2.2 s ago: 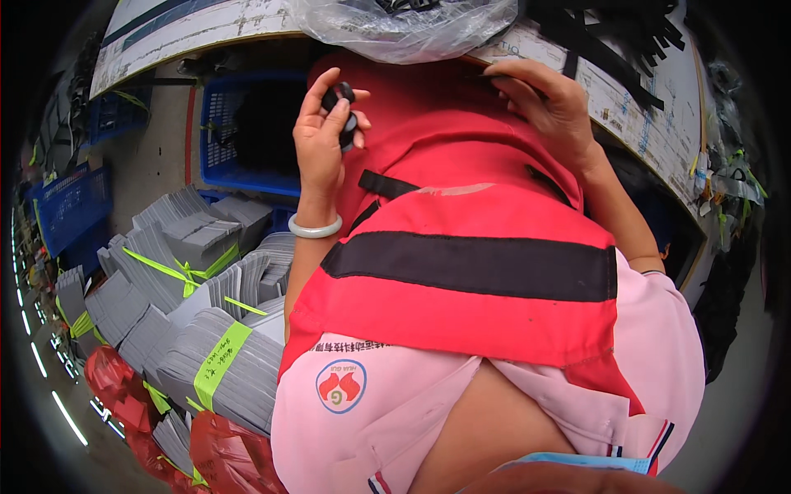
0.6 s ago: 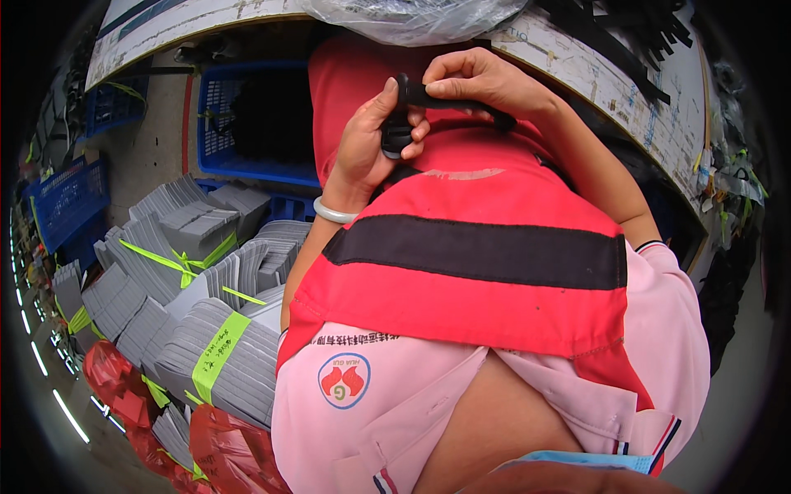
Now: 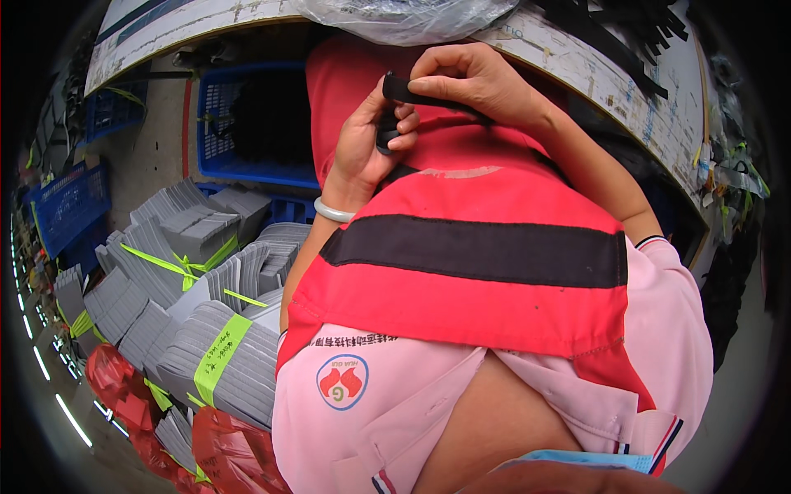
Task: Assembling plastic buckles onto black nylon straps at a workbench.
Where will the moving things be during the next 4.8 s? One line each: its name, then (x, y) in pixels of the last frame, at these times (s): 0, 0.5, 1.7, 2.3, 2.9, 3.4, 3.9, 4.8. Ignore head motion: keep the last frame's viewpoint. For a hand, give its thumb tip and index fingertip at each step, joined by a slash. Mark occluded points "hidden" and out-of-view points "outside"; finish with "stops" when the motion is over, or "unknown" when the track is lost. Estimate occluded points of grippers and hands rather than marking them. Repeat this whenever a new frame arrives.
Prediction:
black nylon strap: (439, 101) (442, 102) (419, 91) (357, 108) (380, 95) hidden hidden hidden
black nylon strap: hidden hidden hidden hidden hidden (609, 2) outside (451, 83)
black plastic buckle: (389, 86) (381, 85) (402, 73) (268, 149) (344, 93) hidden hidden hidden
black plastic buckle: (387, 136) (382, 137) hidden hidden hidden (241, 144) (379, 62) (428, 51)
left hand: (378, 83)/(397, 94) (375, 86)/(389, 98) (399, 83)/(396, 72) (258, 136)/(269, 130) (319, 88)/(330, 84) (230, 140)/(230, 129) (381, 68)/(384, 37) (418, 60)/(431, 28)
right hand: (417, 85)/(414, 90) (414, 83)/(418, 91) (416, 79)/(418, 68) (471, 46)/(469, 46) (407, 109)/(399, 93) outside unknown

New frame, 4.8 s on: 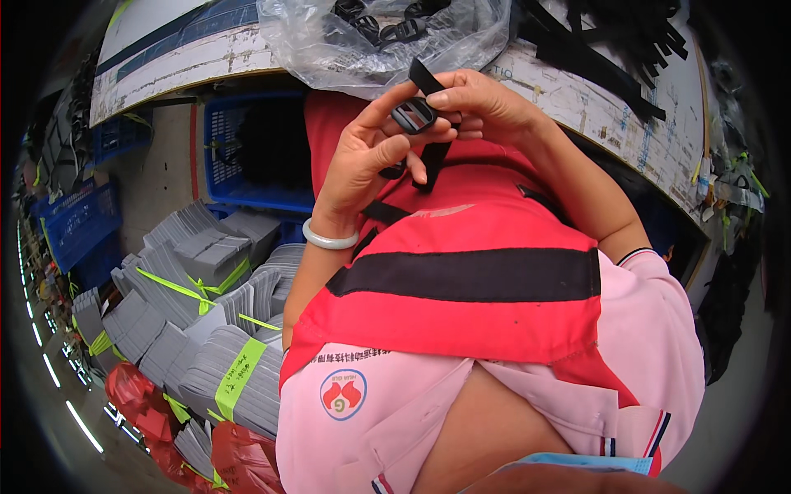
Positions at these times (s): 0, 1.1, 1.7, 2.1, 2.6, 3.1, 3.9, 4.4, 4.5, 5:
black nylon strap: (436, 146) (412, 147) (406, 114) (401, 114) (278, 164) hidden hidden hidden hidden hidden
black nylon strap: hidden hidden hidden hidden hidden (538, 85) (454, 147) (446, 147) (448, 150) (414, 130)
black plastic buckle: (413, 116) (396, 92) (386, 103) (390, 99) (208, 177) hidden hidden hidden hidden hidden
black plastic buckle: (392, 169) hidden hidden hidden (203, 235) (374, 133) (394, 113) (399, 112) (402, 120) (396, 113)
left hand: (403, 129)/(416, 88) (399, 110)/(395, 96) (377, 103)/(385, 97) (387, 112)/(388, 99) (191, 210)/(190, 196) (378, 132)/(377, 105) (398, 131)/(398, 113) (398, 130)/(398, 113) (394, 131)/(398, 114) (389, 119)/(387, 107)
right hand: (431, 99)/(424, 107) (419, 86)/(409, 98) (415, 112)/(407, 99) (406, 91)/(404, 89) (504, 45)/(505, 35) (530, 111)/(536, 82) (417, 115)/(420, 133) (420, 97)/(408, 111) (417, 108)/(407, 115) (418, 129)/(415, 111)

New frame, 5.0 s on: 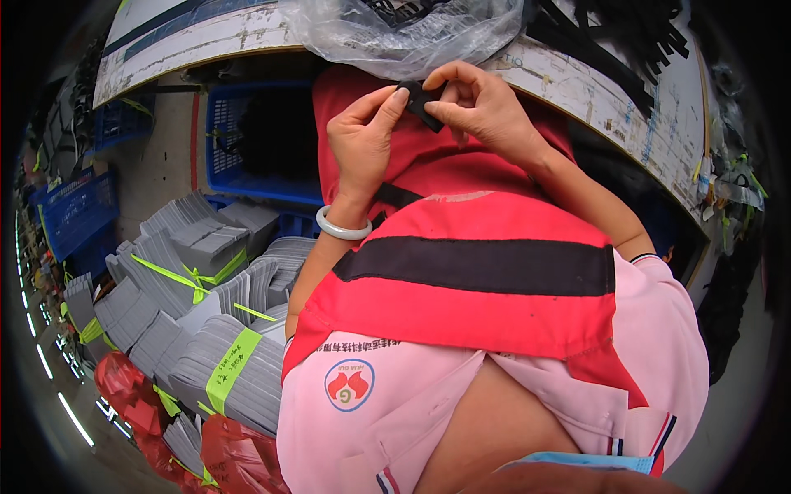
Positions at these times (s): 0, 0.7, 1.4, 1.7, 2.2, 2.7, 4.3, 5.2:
black nylon strap: (425, 109) (288, 121) hidden hidden hidden hidden hidden hidden
black nylon strap: hidden hidden hidden hidden hidden hidden outside (498, 106)
black plastic buckle: hidden hidden hidden hidden outside (469, 24) (434, 35) (443, 37)
left hand: (401, 97)/(399, 86) (252, 158)/(239, 135) outside outside outside (453, 21)/(470, 22) (429, 40)/(440, 53) (441, 60)/(440, 43)
right hand: (431, 107)/(427, 91) (457, 62)/(454, 59) (508, 50)/(507, 40) (503, 52)/(502, 44) (518, 47)/(514, 36) (490, 33)/(483, 33) outside (472, 34)/(458, 47)

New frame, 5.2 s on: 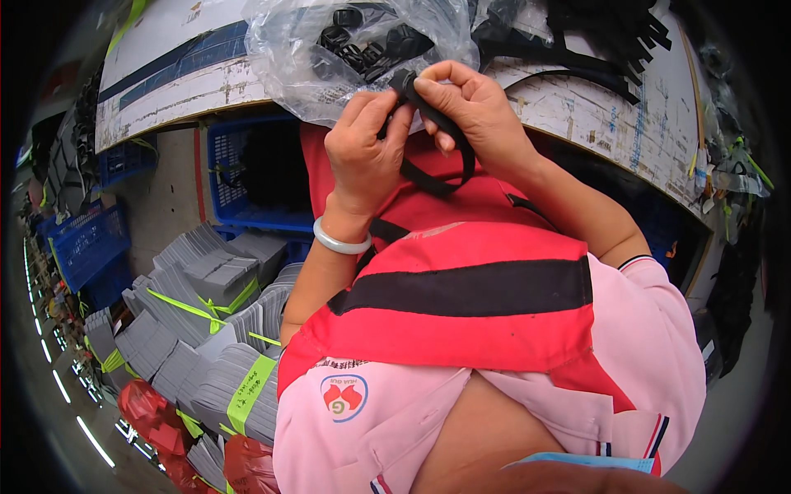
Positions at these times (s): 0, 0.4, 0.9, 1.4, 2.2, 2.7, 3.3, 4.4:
black nylon strap: (462, 148) (436, 140) (425, 137) (396, 174) hidden hidden hidden hidden
black nylon strap: (562, 73) (562, 73) (562, 73) (562, 73) (507, 130) (386, 174) (400, 188) (423, 176)
black plastic buckle: (402, 86) (405, 108) (411, 111) (393, 152) hidden hidden hidden hidden
black plastic buckle: hidden hidden hidden hidden (325, 160) (382, 171) (398, 192) (396, 146)
left hand: (405, 108)/(400, 92) (389, 104)/(404, 103) (403, 120)/(403, 107) (382, 160)/(384, 148) (328, 158)/(326, 140) (367, 140)/(392, 154) (384, 148)/(416, 186) (396, 158)/(392, 146)
right hand: (428, 81)/(418, 94) (421, 112)/(413, 100) (428, 122)/(428, 101) (394, 133)/(399, 149) (489, 127)/(485, 118) (407, 170)/(388, 156) (418, 186)/(402, 173) (407, 141)/(409, 160)

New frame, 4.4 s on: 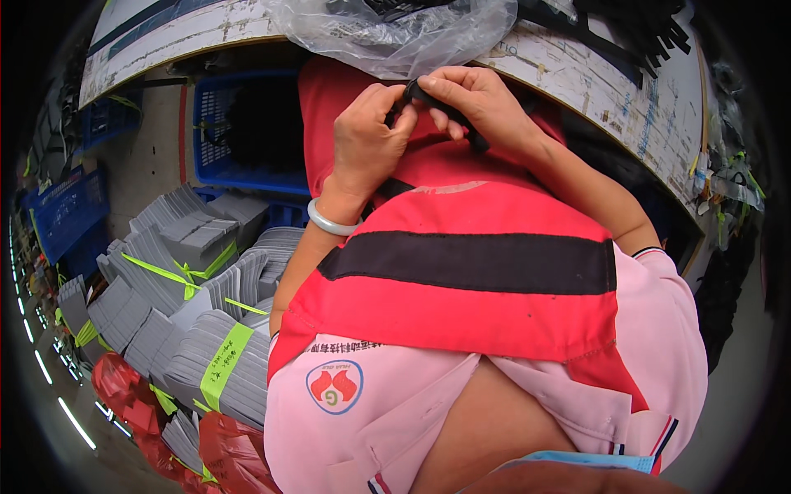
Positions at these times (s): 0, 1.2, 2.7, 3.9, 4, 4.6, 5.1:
black nylon strap: (451, 114) (418, 96) hidden hidden hidden hidden hidden
black nylon strap: hidden hidden (486, 51) (447, 119) (447, 120) (425, 124) (394, 103)
black plastic buckle: hidden hidden (340, 101) (382, 83) (378, 82) (384, 92) (380, 90)
left hand: (410, 103)/(407, 91) (390, 82)/(400, 79) (344, 100)/(338, 72) (391, 101)/(395, 100) (390, 100)/(391, 94) (368, 99)/(387, 94) (370, 92)/(374, 85)
right hand: (427, 84)/(425, 106) (426, 89)/(418, 84) (502, 64)/(489, 51) (406, 82)/(406, 106) (403, 74)/(402, 101) (400, 95)/(396, 96) (407, 103)/(424, 111)

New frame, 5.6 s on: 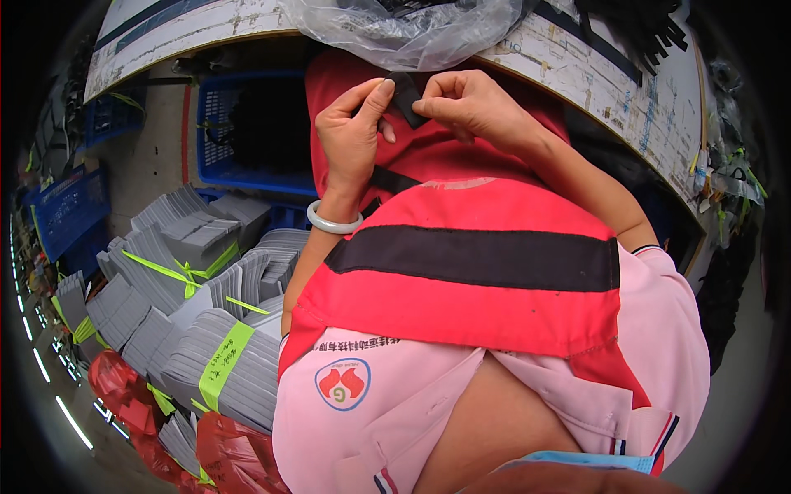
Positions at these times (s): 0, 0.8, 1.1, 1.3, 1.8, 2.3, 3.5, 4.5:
black nylon strap: (408, 101) (276, 108) hidden hidden hidden hidden hidden hidden
black nylon strap: hidden hidden hidden (580, 7) (548, 40) (466, 111) (433, 103) (352, 132)
black plastic buckle: hidden (211, 188) (297, 123) (344, 115) (377, 80) (405, 73) (398, 78) (321, 155)
left hand: (388, 88)/(390, 81) (196, 164)/(197, 153) (298, 126)/(296, 102) (350, 109)/(353, 85) (395, 80)/(389, 71) (410, 86)/(410, 65) (389, 83)/(405, 72) (302, 157)/(304, 142)
right hand: (415, 106)/(436, 118) (485, 86)/(483, 91) (600, 32)/(582, 8) (606, 17)/outside (544, 39)/(539, 33) (440, 78)/(438, 88) (420, 92)/(414, 73) (404, 74)/(406, 86)

